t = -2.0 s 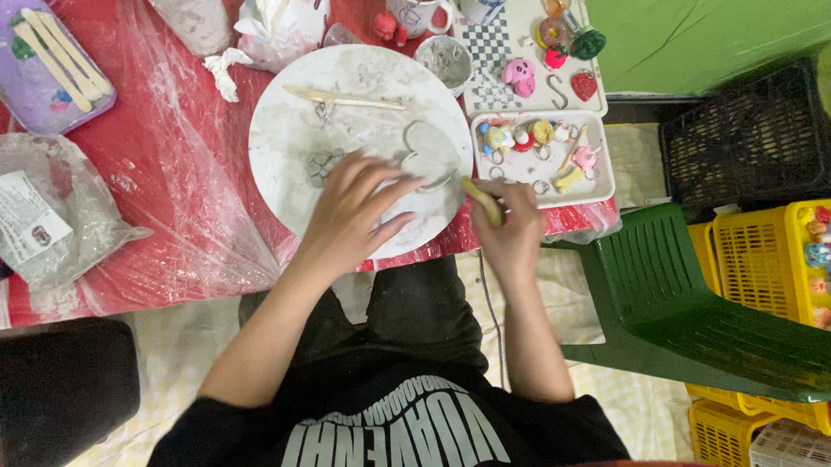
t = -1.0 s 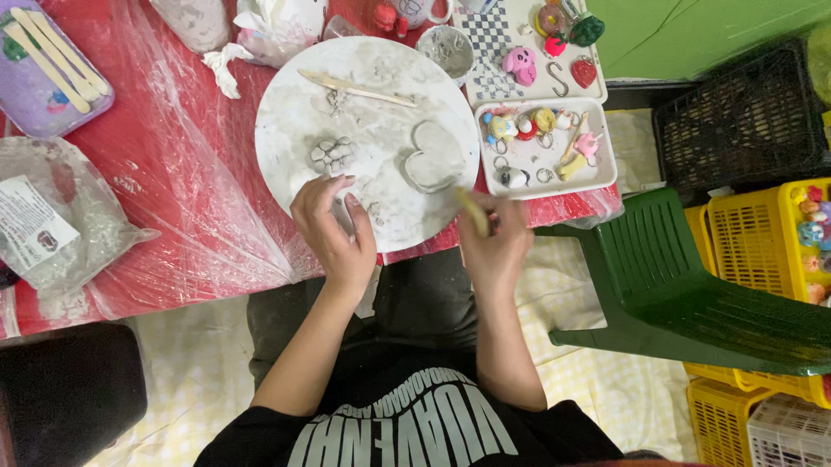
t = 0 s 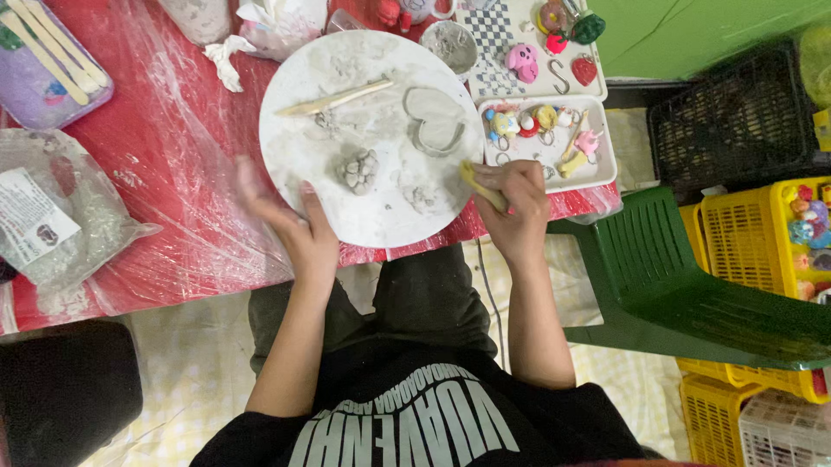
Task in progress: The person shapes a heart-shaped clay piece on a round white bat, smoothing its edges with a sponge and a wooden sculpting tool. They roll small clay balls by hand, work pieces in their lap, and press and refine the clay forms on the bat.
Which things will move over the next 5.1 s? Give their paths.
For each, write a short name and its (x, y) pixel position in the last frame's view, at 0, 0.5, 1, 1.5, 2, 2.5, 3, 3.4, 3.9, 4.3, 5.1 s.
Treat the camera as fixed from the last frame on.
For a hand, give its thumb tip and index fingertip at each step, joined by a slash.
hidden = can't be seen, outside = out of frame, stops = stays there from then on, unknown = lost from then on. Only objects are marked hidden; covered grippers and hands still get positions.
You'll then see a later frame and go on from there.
yellow sponge: (483, 187) (445, 165) (447, 168) (450, 166) (443, 152) (433, 146) (418, 137) (408, 127) (412, 123) (473, 126) (404, 129)
heart-shaped clay piece: (435, 121) (436, 116) (436, 116) (436, 116) (428, 104) (421, 95) (413, 87) (405, 83) (391, 79) stops
wooden sculpting tool: (335, 99) (335, 103) (335, 103) (335, 103) (330, 116) (330, 126) (336, 138) (341, 148) (354, 166) (347, 144) (349, 161)
cluster of small clay balls: (358, 170) (366, 172) (366, 172) (366, 172) (378, 178) (390, 179) (404, 179) (416, 178) (419, 164) (418, 167) (392, 189)
left hand: (302, 192)/(246, 166) (307, 196)/(260, 164) (310, 200)/(260, 168) (315, 202)/(264, 173) (337, 216)/(287, 199) (366, 231)/(308, 220) (356, 234)/(291, 224) (357, 237)/(296, 232) (364, 248)/(320, 238) (430, 199)/(410, 148) (306, 175)/(268, 146)
right hand: (478, 197)/(480, 177) (463, 187)/(454, 174) (461, 186)/(454, 174) (457, 180)/(448, 168) (448, 167)/(442, 154) (451, 168)/(438, 146) (429, 159)/(419, 139) (422, 150)/(410, 132) (421, 139)/(410, 126) (474, 135)/(465, 115) (419, 146)/(407, 130)

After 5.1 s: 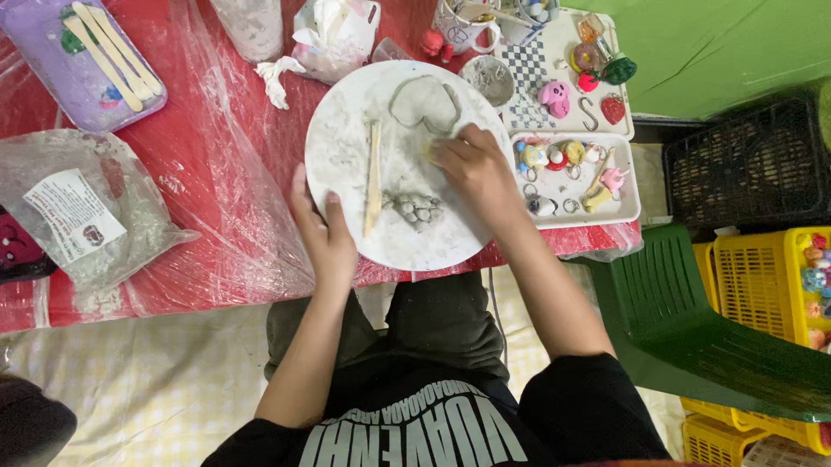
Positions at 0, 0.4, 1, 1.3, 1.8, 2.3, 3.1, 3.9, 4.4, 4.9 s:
round white bat: (409, 165) (406, 188) (404, 190) (405, 191) (403, 192) (397, 191) (386, 191) (385, 184) (388, 182) (396, 184)
yellow sponge: (432, 152) (436, 172) (441, 174) (415, 164) (441, 164) (449, 174) (532, 220) (470, 245) (448, 258) (538, 252)
heart-shaped clay piece: (426, 104) (408, 124) (414, 128) (397, 127) (403, 128) (416, 130) (449, 164) (453, 204) (449, 212) (439, 231)
wooden sculpting tool: (374, 178) (377, 213) (370, 210) (378, 223) (374, 220) (359, 204) (351, 160) (388, 132) (399, 130) (436, 143)
cluster of small clay balls: (415, 209) (425, 232) (416, 236) (434, 235) (424, 237) (402, 235) (351, 207) (348, 157) (358, 147) (390, 137)
left hand: (333, 189)/(299, 159) (342, 243)/(305, 216) (329, 199)/(281, 175) (330, 209)/(281, 185) (326, 204)/(293, 171) (318, 168)/(297, 128) (289, 193)/(260, 164) (298, 184)/(269, 156) (300, 160)/(280, 134) (379, 260)/(368, 229)
right hand: (445, 169)/(436, 153) (446, 195)/(433, 176) (458, 201)/(446, 180) (434, 186)/(419, 169) (455, 186)/(444, 171) (464, 191)/(458, 179) (532, 226)/(534, 214) (480, 262)/(477, 245) (460, 282)/(455, 270) (531, 258)/(538, 241)

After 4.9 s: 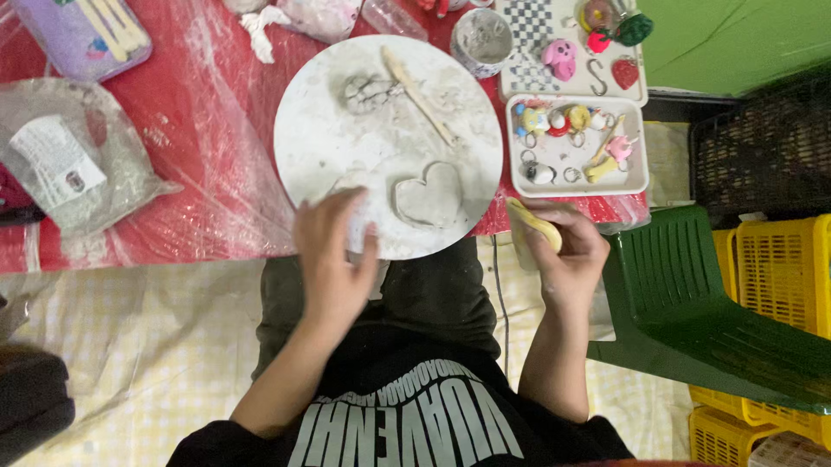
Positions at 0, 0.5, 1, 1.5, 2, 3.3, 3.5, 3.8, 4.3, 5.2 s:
yellow sponge: (535, 224) (418, 219) (437, 227) (430, 215) (463, 210) (451, 234) (464, 236) (487, 239) (428, 217) (436, 215)
left hand: (370, 227)/(358, 193) (391, 228)/(368, 192) (394, 229)/(373, 193) (414, 239)/(381, 179) (427, 243)/(435, 215) (427, 269)/(426, 170) (431, 263)/(418, 163) (421, 250)/(397, 152) (404, 234)/(370, 181) (395, 231)/(365, 191)
right hand: (528, 230)/(535, 213) (435, 231)/(417, 222) (452, 236)/(432, 225) (448, 236)/(433, 226) (476, 220)/(469, 213) (461, 261)/(450, 246) (471, 263)/(460, 242) (485, 249)/(472, 226) (435, 232)/(417, 209) (445, 226)/(430, 208)

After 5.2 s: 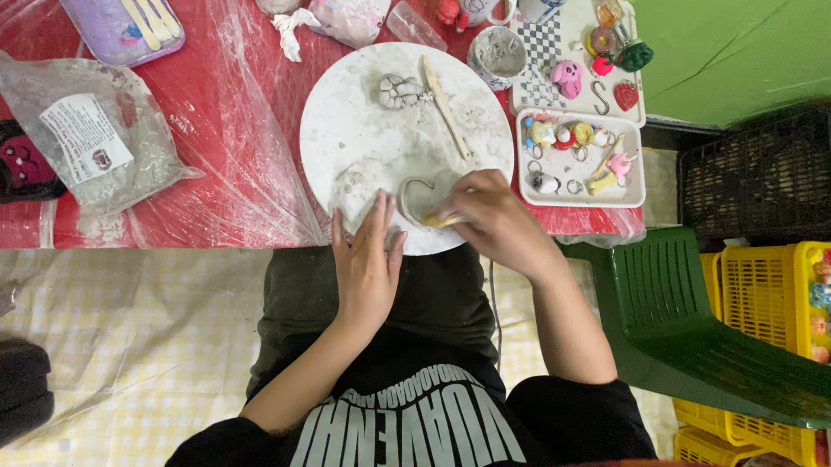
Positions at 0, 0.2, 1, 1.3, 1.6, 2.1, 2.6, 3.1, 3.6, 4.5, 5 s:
yellow sponge: (443, 218) (426, 194) (434, 207) (469, 193) (451, 207) (458, 199) (480, 200) (459, 217) (460, 199) (455, 220) (478, 162)
left hand: (402, 232)/(377, 190) (407, 233)/(384, 186) (413, 233)/(390, 171) (412, 237)/(405, 152) (410, 218)/(418, 138) (410, 204)/(432, 136) (408, 200)/(435, 135) (427, 229)/(427, 136) (418, 226)/(411, 153) (385, 222)/(371, 158) (389, 190)/(392, 137)
right hand: (451, 229)/(438, 211) (437, 211)/(431, 188) (440, 218)/(429, 197) (472, 204)/(463, 180) (449, 215)/(441, 193) (460, 217)/(454, 192) (477, 213)/(469, 188) (469, 227)/(456, 217) (464, 209)/(460, 191) (453, 227)/(441, 212) (467, 161)/(466, 145)

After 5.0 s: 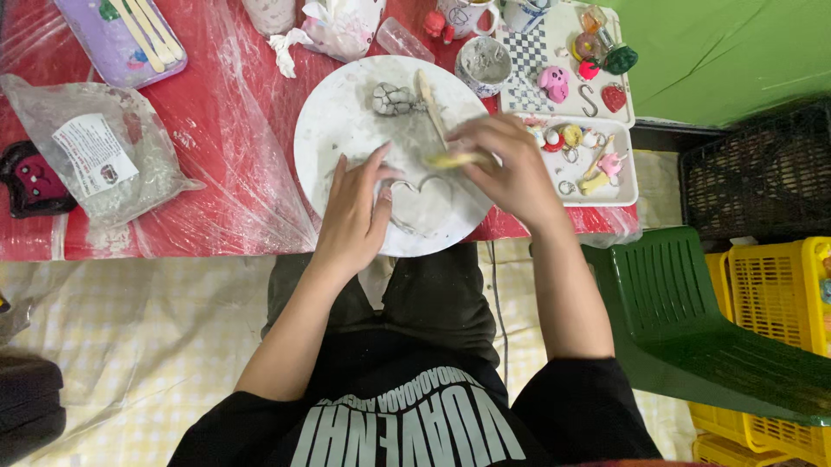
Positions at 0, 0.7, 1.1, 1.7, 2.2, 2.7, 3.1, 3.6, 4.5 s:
yellow sponge: (456, 160) (490, 115) (470, 118) (482, 132) stops
small rolled clay piece: hidden hidden hidden hidden (412, 99) (407, 112) (370, 201) hidden hidden
left hand: (385, 197)/(385, 146) (323, 161)/(322, 132) (372, 129)/(361, 92) (391, 121)/(386, 88) (390, 121)/(381, 90) (394, 146)/(391, 103) (341, 167)/(375, 131) (369, 198)/(389, 160) (309, 204)/(279, 127)
right hand: (459, 167)/(457, 150) (485, 122)/(489, 105) (444, 119)/(450, 104) (398, 115)/(400, 97) (405, 88)/(410, 78) (409, 122)/(403, 117) (373, 196)/(368, 185) (423, 222)/(433, 168) (353, 255)/(354, 183)

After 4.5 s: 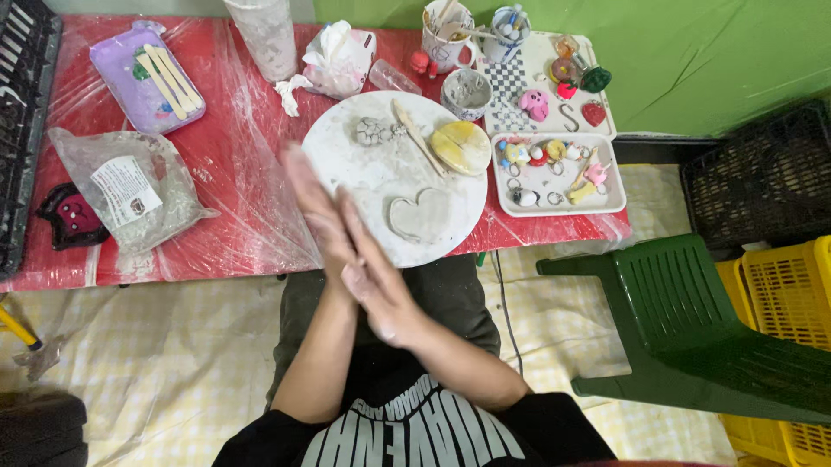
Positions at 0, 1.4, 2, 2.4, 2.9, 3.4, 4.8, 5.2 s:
small rolled clay piece: hidden (363, 246) (333, 241) (380, 237) (402, 250) (402, 256) (409, 254) (415, 255)
left hand: (310, 222)/(283, 157) (332, 210)/(349, 168) (293, 214)/(299, 176) (369, 217)/(362, 186) (402, 253)/(410, 245) (423, 264)/(431, 260) (409, 259)/(413, 249) (409, 255)/(424, 254)
right hand: (352, 267)/(352, 203) (369, 262)/(367, 238) (364, 206)/(361, 187) (382, 248)/(380, 228) (399, 271)/(392, 234) (405, 263)/(395, 248) (413, 267)/(408, 235) (416, 258)/(411, 247)

